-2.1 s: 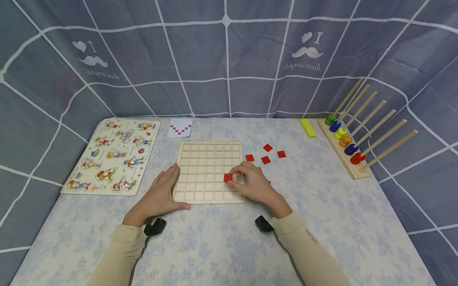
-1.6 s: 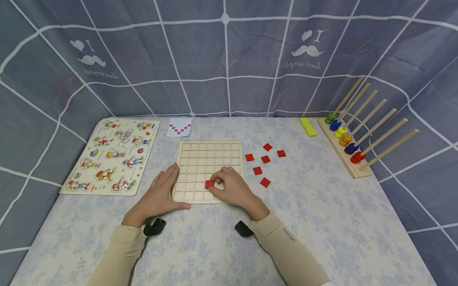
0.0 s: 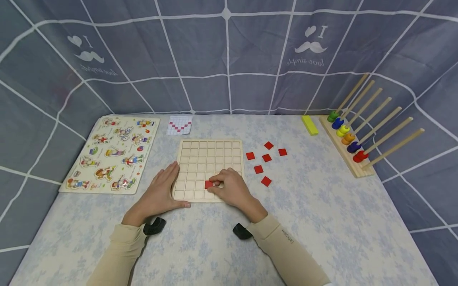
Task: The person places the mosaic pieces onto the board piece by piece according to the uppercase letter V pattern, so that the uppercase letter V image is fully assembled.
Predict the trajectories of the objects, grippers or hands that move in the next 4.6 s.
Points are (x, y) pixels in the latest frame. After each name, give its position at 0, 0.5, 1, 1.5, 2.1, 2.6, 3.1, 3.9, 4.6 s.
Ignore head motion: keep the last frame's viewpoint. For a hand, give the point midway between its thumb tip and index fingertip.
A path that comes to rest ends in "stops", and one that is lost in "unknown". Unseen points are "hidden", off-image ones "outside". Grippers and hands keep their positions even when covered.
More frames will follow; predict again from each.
red square mosaic tile: (266, 181) (266, 181) (266, 181) (266, 181) (266, 181) (259, 179) (226, 176) (201, 176) (200, 176)
right hand: (206, 187) (243, 176) (269, 184) (266, 185) (267, 185) (260, 183) (226, 179) (201, 178) (199, 177)

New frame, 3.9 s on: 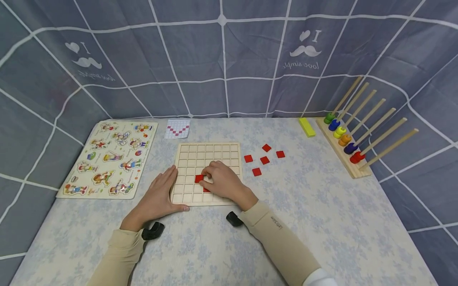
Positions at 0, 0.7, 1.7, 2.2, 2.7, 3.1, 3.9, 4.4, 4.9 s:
red square mosaic tile: (257, 172) (257, 172) (257, 172) (257, 172) (256, 172) (257, 173) (256, 172) (253, 171) (232, 170)
right hand: (199, 181) (197, 180) (256, 172) (256, 172) (256, 174) (257, 175) (256, 175) (252, 174) (231, 172)

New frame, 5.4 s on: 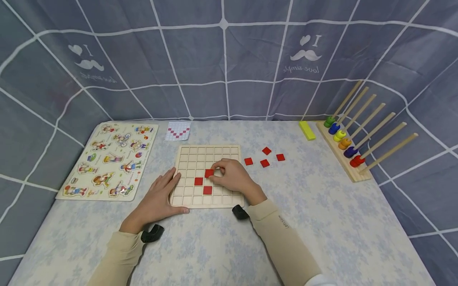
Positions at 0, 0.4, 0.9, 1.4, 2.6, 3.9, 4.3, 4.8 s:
red square mosaic tile: (209, 172) (196, 173) (191, 172) stops
right hand: (208, 175) (195, 174) (190, 173) (189, 173) (197, 166) (279, 157) stops

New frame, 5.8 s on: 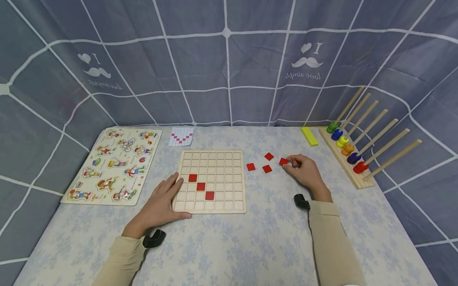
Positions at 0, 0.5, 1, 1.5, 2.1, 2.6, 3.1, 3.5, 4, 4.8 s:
red square mosaic tile: (284, 161) (278, 158) (252, 157) (212, 160) (187, 168) stops
right hand: (284, 163) (278, 161) (251, 160) (211, 161) (185, 169) (185, 169) (184, 169) (184, 169) (185, 167) (261, 165)

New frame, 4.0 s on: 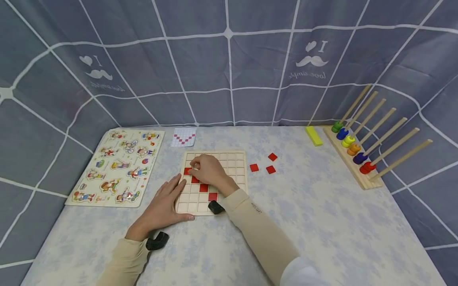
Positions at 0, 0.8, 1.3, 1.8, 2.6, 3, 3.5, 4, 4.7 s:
red square mosaic tile: (270, 169) (270, 169) (270, 169) (271, 169) (270, 167) (266, 166) (249, 170) (226, 182) (223, 187)
right hand: (188, 168) (264, 165) (269, 169) (270, 170) (269, 170) (265, 169) (249, 173) (227, 185) (223, 189)

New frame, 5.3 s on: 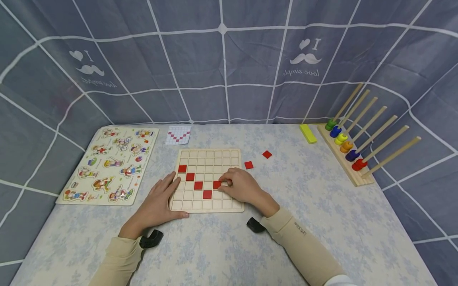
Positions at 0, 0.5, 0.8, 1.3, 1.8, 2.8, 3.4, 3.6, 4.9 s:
red square mosaic tile: (248, 165) (248, 165) (248, 165) (248, 165) (249, 165) (248, 166) (249, 167) (249, 166) (227, 176)
right hand: (216, 187) (216, 186) (226, 177) (247, 164) (248, 165) (248, 167) (248, 169) (248, 168) (226, 177)

